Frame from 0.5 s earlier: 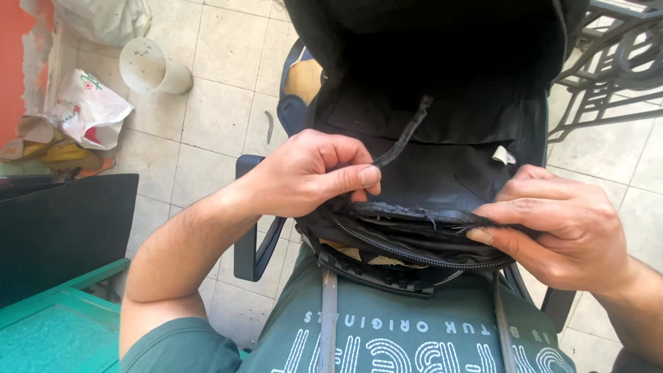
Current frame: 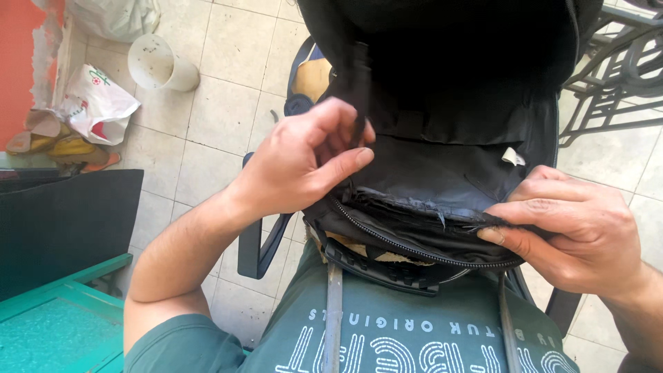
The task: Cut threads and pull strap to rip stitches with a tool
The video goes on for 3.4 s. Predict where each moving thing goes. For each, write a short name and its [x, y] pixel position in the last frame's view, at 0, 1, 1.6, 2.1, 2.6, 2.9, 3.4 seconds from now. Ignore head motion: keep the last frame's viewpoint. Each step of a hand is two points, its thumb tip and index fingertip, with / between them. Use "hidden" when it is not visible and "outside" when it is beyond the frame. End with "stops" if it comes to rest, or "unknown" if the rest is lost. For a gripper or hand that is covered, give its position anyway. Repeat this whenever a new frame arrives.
black backpack: [435, 130] [451, 123] [457, 118] [461, 134] [464, 133] [463, 131] [463, 123]
thin black fabric strip: [359, 104] [418, 149] [457, 216] [463, 226] [487, 201] [476, 207] [490, 197]
left hand: [371, 157]/[358, 147] [404, 215]/[395, 233] [410, 239]/[398, 250] [425, 225]/[426, 229] [442, 209]/[458, 214] [489, 230]/[471, 187] [478, 208]/[475, 197]
right hand: [482, 232]/[485, 218] [477, 231]/[487, 243] [493, 253]/[482, 250] [495, 238]/[497, 223] [495, 224]/[499, 210] [494, 218]/[500, 207] [500, 209]/[506, 200]

